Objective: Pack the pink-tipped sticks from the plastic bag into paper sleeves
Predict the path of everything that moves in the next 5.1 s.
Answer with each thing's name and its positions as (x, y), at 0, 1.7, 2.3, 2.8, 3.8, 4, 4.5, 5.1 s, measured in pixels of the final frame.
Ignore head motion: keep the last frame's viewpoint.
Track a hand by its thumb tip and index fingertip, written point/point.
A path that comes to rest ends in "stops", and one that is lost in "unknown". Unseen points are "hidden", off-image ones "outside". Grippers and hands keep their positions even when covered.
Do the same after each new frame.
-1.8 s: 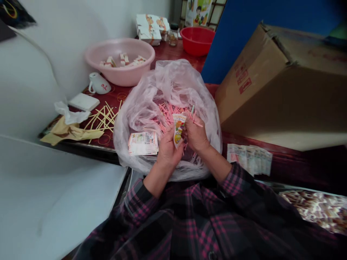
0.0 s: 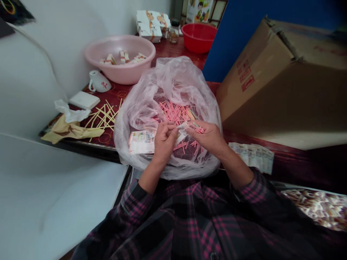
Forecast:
printed paper sleeve: (182, 133) (185, 131) (183, 132) (188, 135) (185, 138) (186, 133) (220, 143) (229, 156)
bunch of pink sticks: (197, 129) hidden (191, 121) hidden hidden hidden hidden hidden
left hand: (178, 128)/(178, 131) (186, 127)/(183, 134) (179, 124)/(179, 127) (189, 133)/(188, 131) (181, 128)/(184, 132) (181, 128)/(183, 133) (185, 130)/(185, 128) (141, 136)/(141, 136)

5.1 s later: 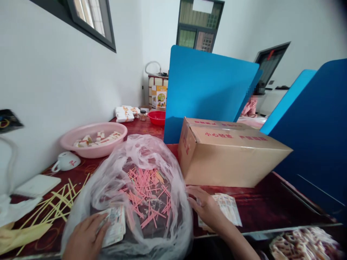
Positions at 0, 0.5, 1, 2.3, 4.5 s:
large cardboard box: (228, 153) (228, 153) (222, 151) (225, 145) (199, 151)
left hand: (107, 220)/(108, 219) (107, 219)/(109, 220) (185, 171)/(179, 153) (201, 155)/(187, 132) (131, 200)/(130, 204)
right hand: (190, 197)/(182, 192) (223, 176)/(220, 169) (285, 151)/(290, 148) unknown

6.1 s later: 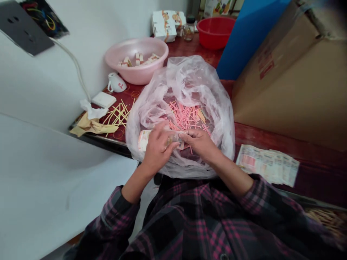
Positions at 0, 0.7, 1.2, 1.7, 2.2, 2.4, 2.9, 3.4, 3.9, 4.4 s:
printed paper sleeve: (175, 140) (182, 137) (178, 139) (178, 139) (179, 139) (179, 139) (179, 140) (183, 132) (180, 124) (187, 133)
bunch of pink sticks: hidden hidden hidden hidden hidden hidden (190, 120) (188, 118) (192, 123) (214, 113)
left hand: (177, 140)/(173, 133) (179, 135)/(180, 136) (174, 136)/(175, 141) (175, 137)/(178, 138) (175, 136)/(177, 139) (175, 137)/(177, 140) (175, 137)/(177, 140) (182, 130)/(182, 134) (177, 121)/(174, 124) (186, 130)/(181, 132)
right hand: (177, 133)/(180, 142) (180, 132)/(190, 143) unknown

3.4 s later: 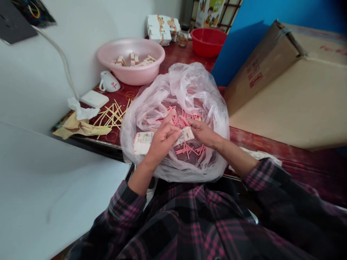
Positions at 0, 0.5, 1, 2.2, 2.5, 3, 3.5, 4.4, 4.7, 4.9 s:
printed paper sleeve: (184, 135) (182, 128) (190, 136) (191, 136) (191, 134) (195, 133) (208, 142) (252, 158) (260, 162) (260, 162)
bunch of pink sticks: (186, 121) (190, 127) (212, 117) (201, 123) hidden hidden hidden hidden hidden hidden
left hand: (181, 133)/(181, 137) (175, 124)/(173, 127) (185, 134)/(179, 135) (187, 130)/(184, 133) (187, 128)/(184, 132) (188, 130)/(183, 127) (200, 140)/(194, 127) (152, 135)/(153, 136) (155, 132)/(156, 132) (151, 134)/(152, 134)
right hand: (181, 129)/(185, 132) (185, 125)/(189, 130) (212, 108)/(207, 110) (195, 121)/(187, 119) (191, 122)/(182, 120) (192, 127)/(190, 121) (197, 134)/(197, 130) (244, 156)/(242, 149) (203, 141)/(199, 146) (176, 143)/(175, 148)

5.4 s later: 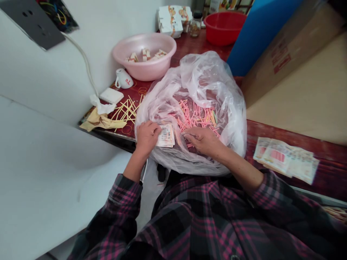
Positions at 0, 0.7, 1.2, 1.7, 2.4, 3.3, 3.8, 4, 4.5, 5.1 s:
printed paper sleeve: (165, 134) (189, 139) (194, 134) (193, 137) (194, 134) (189, 110) (197, 124) (199, 126) (202, 126) (202, 125)
bunch of pink and yellow sticks: hidden hidden hidden hidden (210, 104) (211, 113) (225, 101) (233, 91) (233, 94) (218, 104)
left hand: (159, 128)/(160, 132) (186, 137)/(186, 132) (190, 131)/(188, 134) (188, 134)/(188, 136) (191, 128)/(188, 132) (184, 108)/(180, 113) (196, 120)/(188, 122) (200, 121)/(191, 124) (202, 120)/(193, 123) (202, 119)/(193, 122)

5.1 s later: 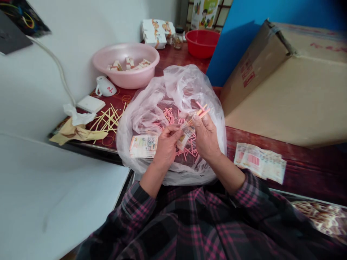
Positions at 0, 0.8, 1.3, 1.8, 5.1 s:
printed paper sleeve: (185, 136) (184, 133) (192, 127) (223, 134) hidden
translucent plastic bag: (171, 125) (171, 125) (171, 125) (171, 125) (178, 127)
left hand: (185, 130)/(177, 132) (183, 127)/(177, 129) (192, 130)/(186, 129) unknown

